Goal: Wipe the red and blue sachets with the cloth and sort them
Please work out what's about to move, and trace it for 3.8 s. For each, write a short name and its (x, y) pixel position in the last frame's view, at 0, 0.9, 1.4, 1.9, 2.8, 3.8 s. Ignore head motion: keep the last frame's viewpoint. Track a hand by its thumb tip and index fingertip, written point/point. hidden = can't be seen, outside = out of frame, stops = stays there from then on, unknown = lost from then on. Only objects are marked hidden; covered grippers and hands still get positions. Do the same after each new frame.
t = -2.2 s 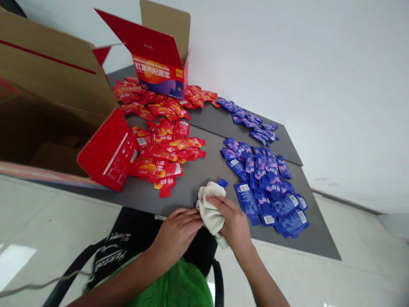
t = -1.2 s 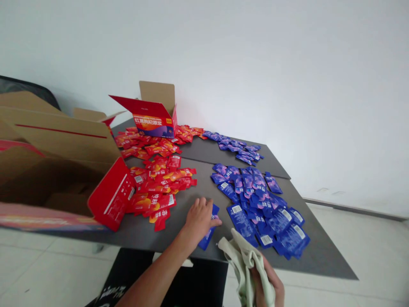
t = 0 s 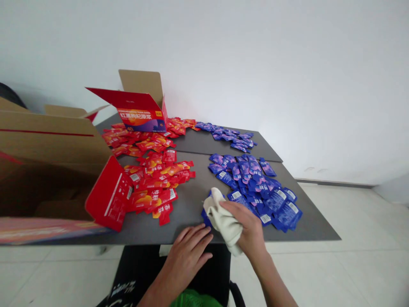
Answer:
off-white cloth: (222, 219) (213, 206) (211, 216) (211, 221) (215, 197) (238, 237)
blue sachet: (208, 213) (207, 215) (213, 198) (213, 199) (209, 210) (216, 200)
left hand: (210, 252)/(214, 238) (207, 241)/(216, 233) (206, 241)/(215, 235) (206, 241)/(214, 238) (205, 242)/(215, 234) (214, 211)/(210, 207)
right hand: (225, 219)/(219, 206) (218, 206)/(206, 196) (217, 218)/(205, 207) (218, 221)/(205, 209) (222, 199)/(211, 188) (243, 239)/(239, 227)

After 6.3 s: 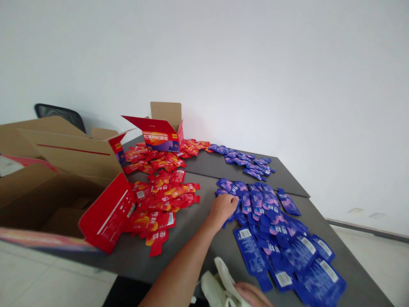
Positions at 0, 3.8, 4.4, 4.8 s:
off-white cloth: hidden outside outside (243, 288)
blue sachet: hidden (191, 251) (197, 259) (195, 259)
left hand: (238, 197)/(235, 206) (188, 239)/(189, 226) (188, 262)/(190, 235) outside/(198, 301)

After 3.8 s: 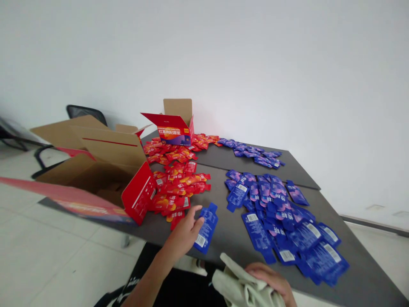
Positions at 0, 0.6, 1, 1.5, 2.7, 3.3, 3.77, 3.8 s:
off-white cloth: (243, 287) (247, 290) (249, 255) (213, 223) (218, 217) (217, 217) (211, 225) (212, 222)
blue sachet: (204, 228) (210, 233) (207, 233) (205, 238) (205, 235) (205, 236) stops
left hand: (202, 217)/(202, 209) (202, 235)/(203, 215) (201, 271)/(211, 264) (197, 264)/(208, 260) (194, 262)/(205, 259) stops
right hand: (255, 286)/(244, 277) (254, 292)/(247, 272) (249, 254)/(248, 239) (219, 226)/(208, 213) (221, 221)/(214, 207) (220, 221)/(213, 207) (217, 226)/(207, 213) (218, 223)/(209, 210)

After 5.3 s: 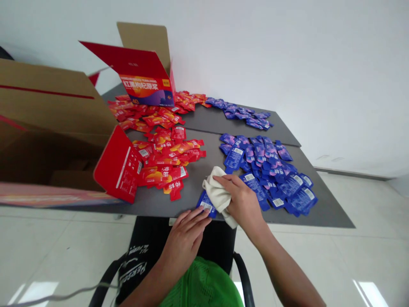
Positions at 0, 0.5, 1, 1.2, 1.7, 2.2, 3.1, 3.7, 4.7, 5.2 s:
off-white cloth: (218, 192) (217, 181) (249, 223) (250, 224) (250, 224) (258, 219) (232, 190) (229, 197) (230, 186) (228, 194)
blue sachet: (208, 203) (209, 201) (214, 195) (215, 196) (226, 183) (223, 195) (220, 197) (216, 200) (221, 196) (218, 199)
left hand: (201, 228)/(213, 220) (201, 228)/(213, 221) (215, 193)/(213, 179) (219, 189)/(214, 172) (230, 183)/(233, 184) (215, 228)/(223, 219) (211, 221)/(223, 221) stops
right hand: (222, 193)/(212, 179) (222, 183)/(213, 172) (249, 216)/(246, 203) (252, 219)/(250, 208) (251, 218)/(251, 208) (261, 215)/(262, 205) (233, 193)/(224, 180) (231, 200)/(221, 186) (236, 189)/(226, 177) (231, 197)/(221, 184)

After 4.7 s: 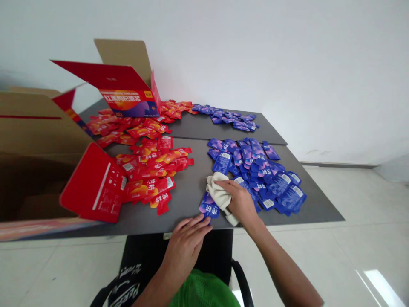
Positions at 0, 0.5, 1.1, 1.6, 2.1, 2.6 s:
off-white cloth: (219, 193) (218, 200) (245, 225) (252, 234) (254, 238) (248, 237)
blue sachet: (210, 204) (208, 208) (216, 194) (218, 187) (215, 197) (241, 145)
left hand: (202, 232)/(214, 228) (202, 233)/(214, 228) (212, 207)/(211, 190) (214, 198)/(211, 200) (213, 188)/(209, 199) (244, 148)/(239, 149)
right hand: (225, 195)/(214, 183) (221, 203)/(210, 191) (246, 220)/(243, 207) (249, 230)/(242, 215) (254, 237)/(245, 221) (254, 240)/(239, 226)

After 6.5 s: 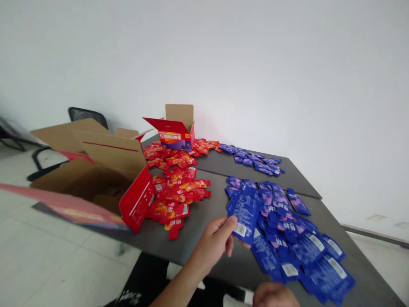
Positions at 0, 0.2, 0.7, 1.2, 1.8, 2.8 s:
off-white cloth: (235, 302) outside outside (254, 304) (211, 256) (222, 226)
blue sachet: (245, 217) (222, 236) (213, 241) (214, 243) (219, 233) (212, 247)
left hand: (238, 216)/(239, 234) (216, 235)/(214, 254) (203, 241)/(198, 220) (210, 290)/(219, 280) (204, 275)/(211, 280) (201, 274)/(214, 273)
right hand: outside outside outside/(262, 292) (256, 293)/(251, 275) (214, 261)/(203, 244) (225, 230)/(218, 214)

